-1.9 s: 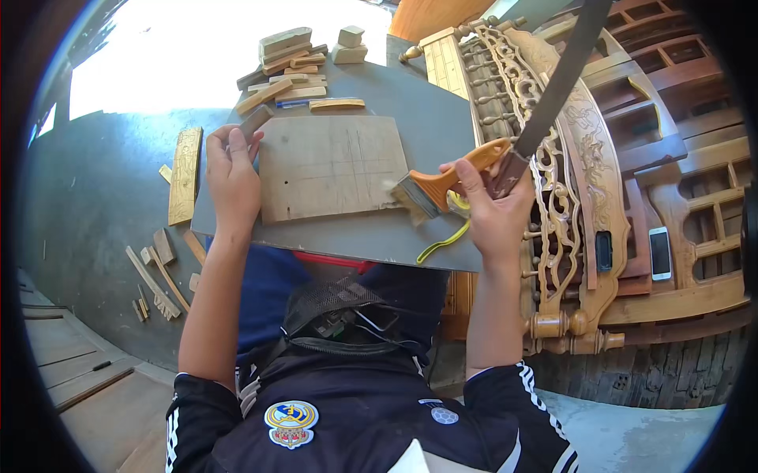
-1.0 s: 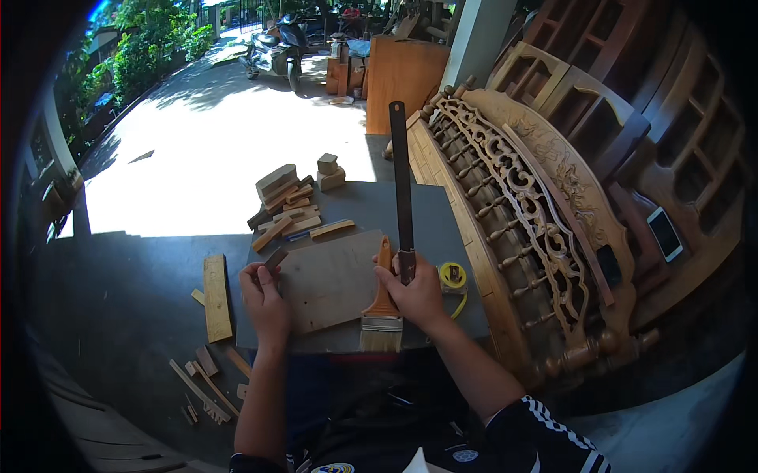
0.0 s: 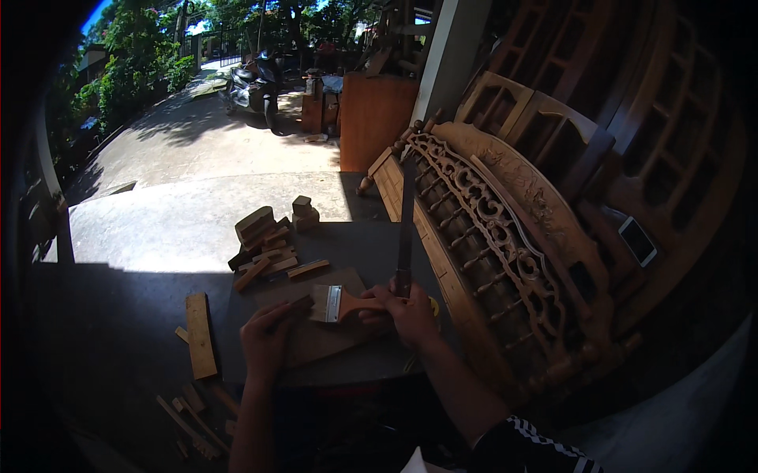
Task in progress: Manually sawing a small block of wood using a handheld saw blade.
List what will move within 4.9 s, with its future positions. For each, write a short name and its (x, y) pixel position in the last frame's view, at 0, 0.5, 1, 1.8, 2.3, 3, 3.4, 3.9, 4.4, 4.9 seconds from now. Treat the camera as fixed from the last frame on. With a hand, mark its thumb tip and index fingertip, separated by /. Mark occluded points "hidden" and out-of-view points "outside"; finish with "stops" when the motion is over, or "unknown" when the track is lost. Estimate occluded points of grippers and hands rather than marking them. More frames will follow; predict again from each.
hand saw blade with wooden handle: (406, 231) (391, 222) (373, 230) (435, 235) (432, 250) (337, 319) (331, 320) (324, 320) (349, 346) (331, 332)
orange-handled paintbrush: (348, 304) (336, 304) (327, 316) (388, 280) (384, 292) stops
small dark wood block: (297, 305) (289, 306) (286, 314) (294, 310) (308, 312) (323, 339) (321, 330) (327, 326) (323, 322) (315, 317)
left hand: (290, 321)/(288, 306) (292, 324)/(293, 307) (291, 328)/(289, 314) (290, 323)/(283, 315) (308, 326)/(306, 312) (324, 342)/(320, 332) (323, 336)/(318, 327) (324, 338)/(318, 330) (318, 335)/(311, 327) (310, 331)/(305, 322)
right hand: (376, 287)/(388, 290) (369, 289)/(378, 292) (359, 296)/(363, 302) (400, 296)/(404, 288) (403, 312)/(410, 302) (366, 374)/(370, 341) (358, 370)/(354, 335) (358, 368)/(347, 336) (397, 397)/(383, 370) (379, 379)/(362, 354)

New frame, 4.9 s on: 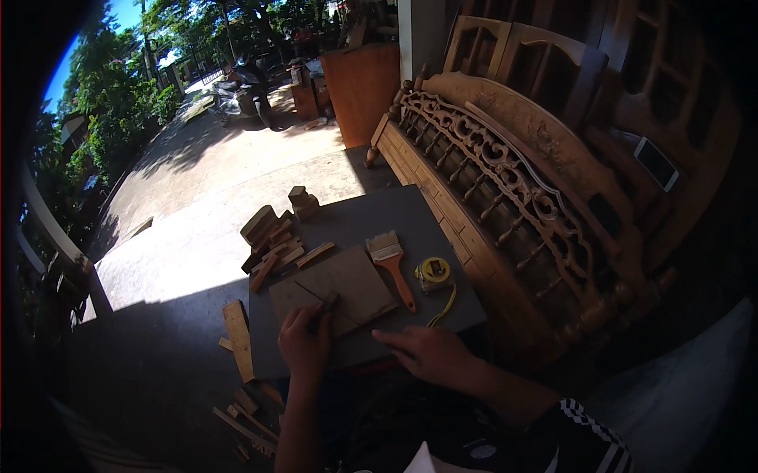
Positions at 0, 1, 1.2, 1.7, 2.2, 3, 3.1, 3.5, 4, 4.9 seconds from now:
hand saw blade with wooden handle: (342, 315) (363, 326) (344, 312) (326, 282) (331, 299) (357, 320) (357, 321) (340, 307) (348, 307) (354, 307)
left hand: (325, 317)/(318, 309) (322, 316)/(316, 312) (325, 317)/(319, 312) (453, 323)/(443, 291) (314, 308)/(308, 311) (331, 310)/(322, 308) (332, 314)/(324, 311) (331, 312)/(323, 310) (337, 312)/(330, 310) (323, 278)/(297, 264)
right hand: (397, 353)/(376, 331) (421, 367)/(401, 347) (397, 348)/(376, 326) (372, 351)/(350, 334) (364, 334)/(344, 308) (410, 366)/(388, 338) (410, 365)/(390, 335) (383, 349)/(359, 323) (396, 351)/(375, 320) (402, 338)/(390, 327)

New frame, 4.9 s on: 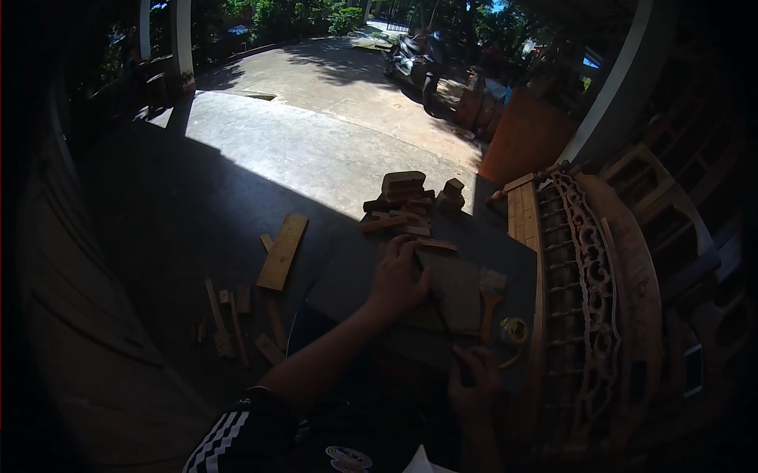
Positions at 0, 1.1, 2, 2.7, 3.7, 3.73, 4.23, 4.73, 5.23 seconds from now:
hand saw blade with wooden handle: (439, 312) (451, 310) (425, 314) (409, 310) (426, 308) (426, 308) (443, 331) (444, 338) (438, 341)
small dark wood block: (434, 296) (434, 296) (434, 296) (416, 299) (439, 296) (439, 297) (432, 295) stops
left hand: (428, 269)/(417, 241) (435, 272)/(422, 249) (415, 271)/(406, 250) (397, 308)/(394, 294) (415, 308)/(419, 300) (416, 308)/(419, 300) (422, 304)/(423, 297) (422, 302)/(422, 295) (414, 298)/(413, 290)
right hand: (454, 364)/(456, 349) (473, 355)/(485, 342) (429, 368)/(441, 354) (417, 355)/(422, 354) (442, 372)/(450, 360) (442, 372)/(449, 360) (453, 386)/(463, 383) (450, 388)/(459, 387) (442, 395)/(454, 394)

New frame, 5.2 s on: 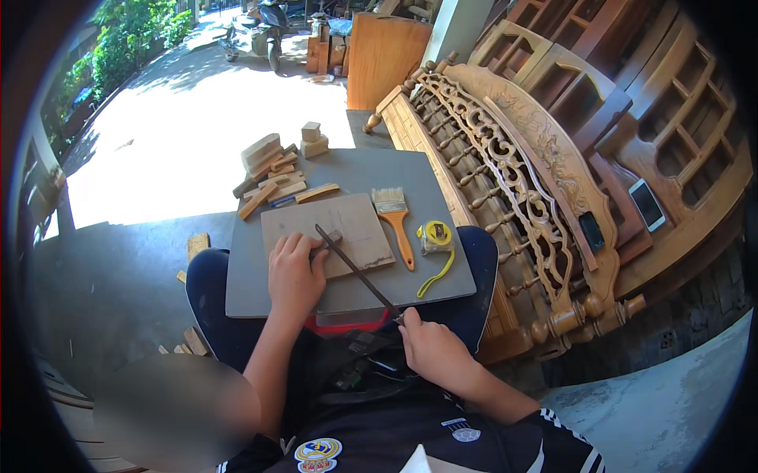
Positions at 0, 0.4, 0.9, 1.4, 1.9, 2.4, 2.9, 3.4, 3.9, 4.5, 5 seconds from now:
hand saw blade with wooden handle: (364, 280) (350, 276) (338, 251) (346, 238) (348, 240) (350, 240) (358, 242) (373, 262) (362, 242) (343, 234) (346, 234)
small dark wood block: (328, 240) (314, 238) (335, 250) (355, 256) (356, 256) (356, 254) (363, 251) (359, 247) (369, 255) (348, 244) (352, 245)
left hand: (319, 252)/(314, 245) (309, 252)/(303, 246) (331, 263)/(324, 257) (350, 268)/(339, 263) (354, 269)/(343, 265) (349, 267)/(341, 262) (356, 266)/(349, 261) (350, 263)/(344, 259) (358, 269)/(352, 263) (337, 258)/(333, 251) (345, 256)/(339, 246)
right hand: (399, 329)/(410, 322) (396, 326)/(401, 317) (369, 296)/(377, 288) (376, 289)/(383, 281) (380, 286)/(388, 278) (386, 298)/(392, 288) (391, 291)/(399, 285) (407, 314)/(416, 308) (387, 292)/(397, 287) (367, 283)/(377, 275) (372, 283)/(381, 275)

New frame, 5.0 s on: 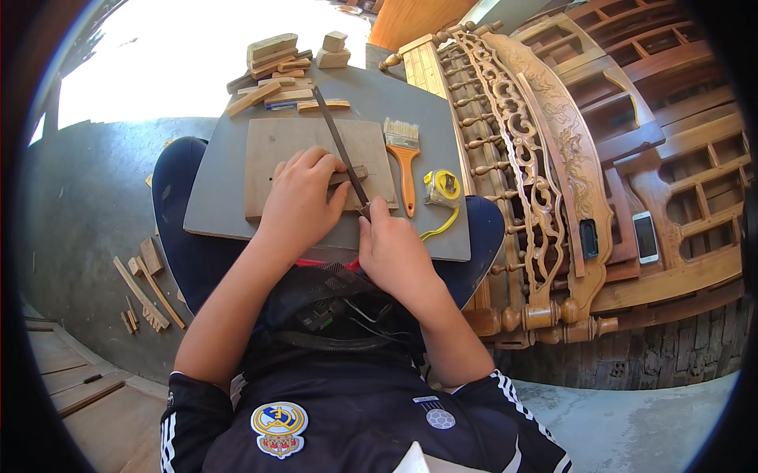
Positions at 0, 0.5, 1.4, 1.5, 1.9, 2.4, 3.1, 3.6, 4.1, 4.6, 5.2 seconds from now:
hand saw blade with wooden handle: (346, 161) (345, 163) (340, 160) (342, 167) (369, 214) (356, 195) (350, 179) (344, 170) (374, 221) (348, 163) (348, 165)
right hand: (360, 223)/(372, 217) (362, 229)/(375, 226) (364, 222)/(374, 218) (364, 230)/(376, 225) (394, 285)/(405, 279) (380, 264)/(391, 258) (371, 240)/(382, 238) (365, 232)/(376, 226) (397, 289)/(406, 285) (366, 229)/(374, 222) (372, 213)/(381, 221)

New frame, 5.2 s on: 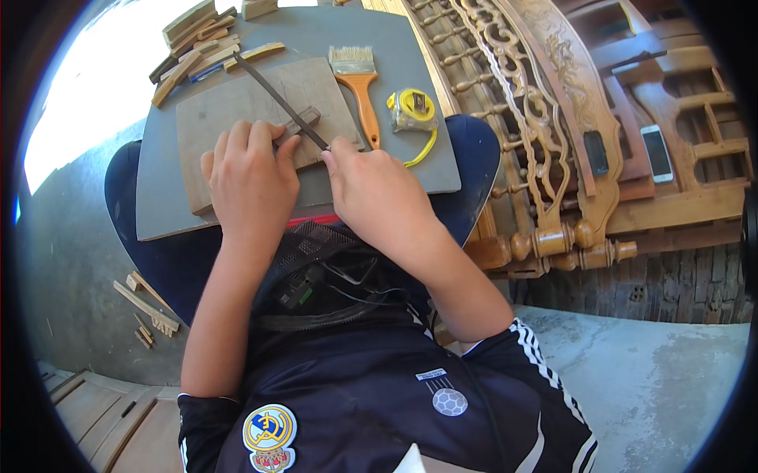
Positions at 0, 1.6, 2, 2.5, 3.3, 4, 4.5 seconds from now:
hand saw blade with wooden handle: (290, 112) (308, 109) (277, 100) (308, 139) (289, 101) (291, 93) (353, 153)
small dark wood block: (300, 123) (316, 126) (290, 116) (291, 118) (310, 115) (314, 110) hidden
left hand: (289, 139)/(276, 138) (299, 137)/(289, 130) (279, 131)/(275, 121) (280, 133)/(274, 125) (308, 139)/(298, 129) (305, 139)/(300, 126) (299, 141)/(295, 125)
right hand: (330, 160)/(345, 165) (336, 163)/(352, 170) (311, 151)/(329, 159) (353, 196)/(367, 199) (345, 147)/(358, 158) (341, 138)/(351, 146) (405, 207)/(414, 213)

